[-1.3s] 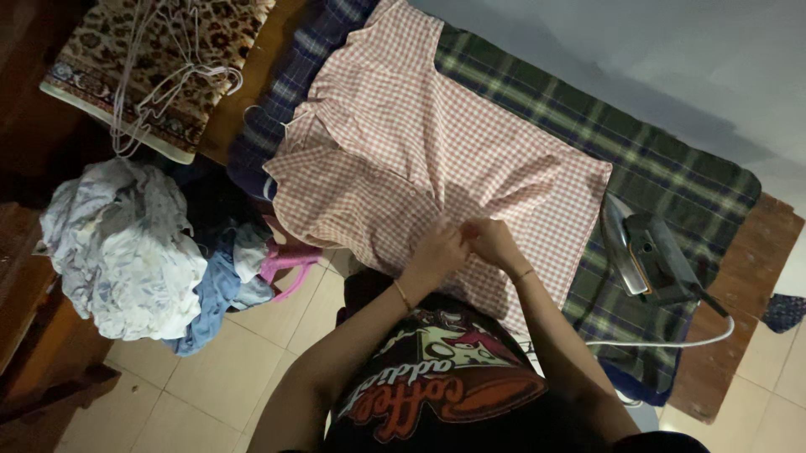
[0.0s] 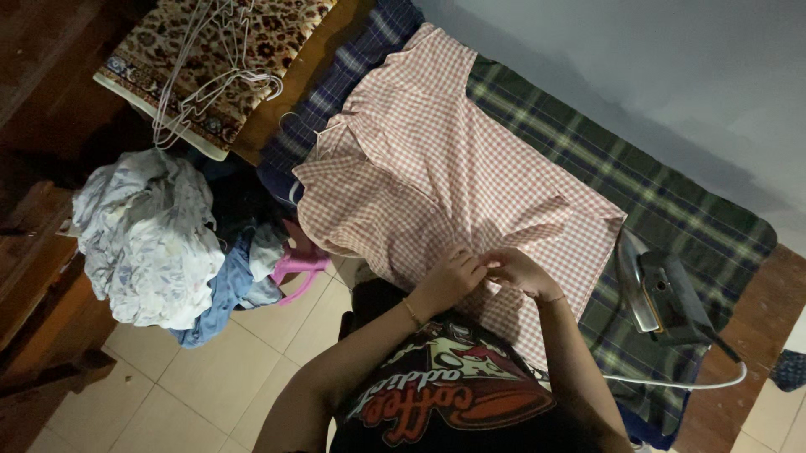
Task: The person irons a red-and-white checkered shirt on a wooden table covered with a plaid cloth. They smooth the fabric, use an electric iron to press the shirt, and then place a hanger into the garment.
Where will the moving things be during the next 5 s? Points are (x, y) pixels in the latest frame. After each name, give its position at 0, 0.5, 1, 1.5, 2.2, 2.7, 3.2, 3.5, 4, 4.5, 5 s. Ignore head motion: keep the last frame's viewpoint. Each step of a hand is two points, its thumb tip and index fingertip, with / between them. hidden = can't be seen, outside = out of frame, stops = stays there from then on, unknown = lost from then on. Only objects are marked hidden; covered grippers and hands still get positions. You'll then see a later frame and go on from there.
left hand: (480, 275)/(477, 270) (478, 275)/(478, 268) (467, 266)/(470, 261) (464, 264)/(466, 259) (462, 268)/(470, 258) (462, 270)/(464, 253) (461, 269)/(459, 258) (463, 270)/(458, 252) (457, 266)/(456, 261) (458, 263)/(452, 262) (458, 260)/(456, 249)
right hand: (487, 274)/(479, 266) (483, 270)/(481, 269) (471, 272)/(469, 264) (474, 268)/(473, 266) (469, 271)/(468, 269) (468, 266)/(466, 265) (465, 267)/(465, 261) (464, 274)/(467, 269) (464, 275)/(464, 263) (464, 267)/(466, 267) (466, 255)/(464, 260)

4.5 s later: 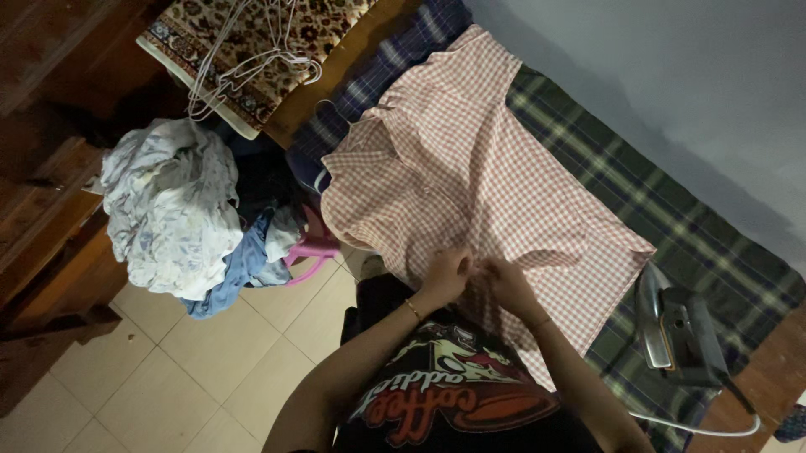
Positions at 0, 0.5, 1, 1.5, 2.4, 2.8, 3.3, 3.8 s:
red-and-white checkered shirt: (479, 198) (474, 185) (472, 185) (478, 186) (496, 173) (489, 166) (459, 217) (351, 398)
white wire hanger: (330, 104) (330, 104) (330, 104) (330, 104) (361, 128) (341, 119) (326, 176) outside
left hand: (474, 266)/(468, 265) (475, 264)/(474, 253) (470, 262)/(480, 253) (427, 225)/(428, 220) (386, 179)/(378, 182) (375, 181)/(371, 184) (350, 241)/(347, 236) (217, 450)/(215, 444)
right hand: (479, 271)/(481, 271) (481, 259)/(479, 263) (481, 263)/(481, 267) (464, 221)/(471, 219) (384, 133)/(385, 131) (372, 142)/(366, 134) (443, 108)/(435, 95) (340, 326)/(333, 309)

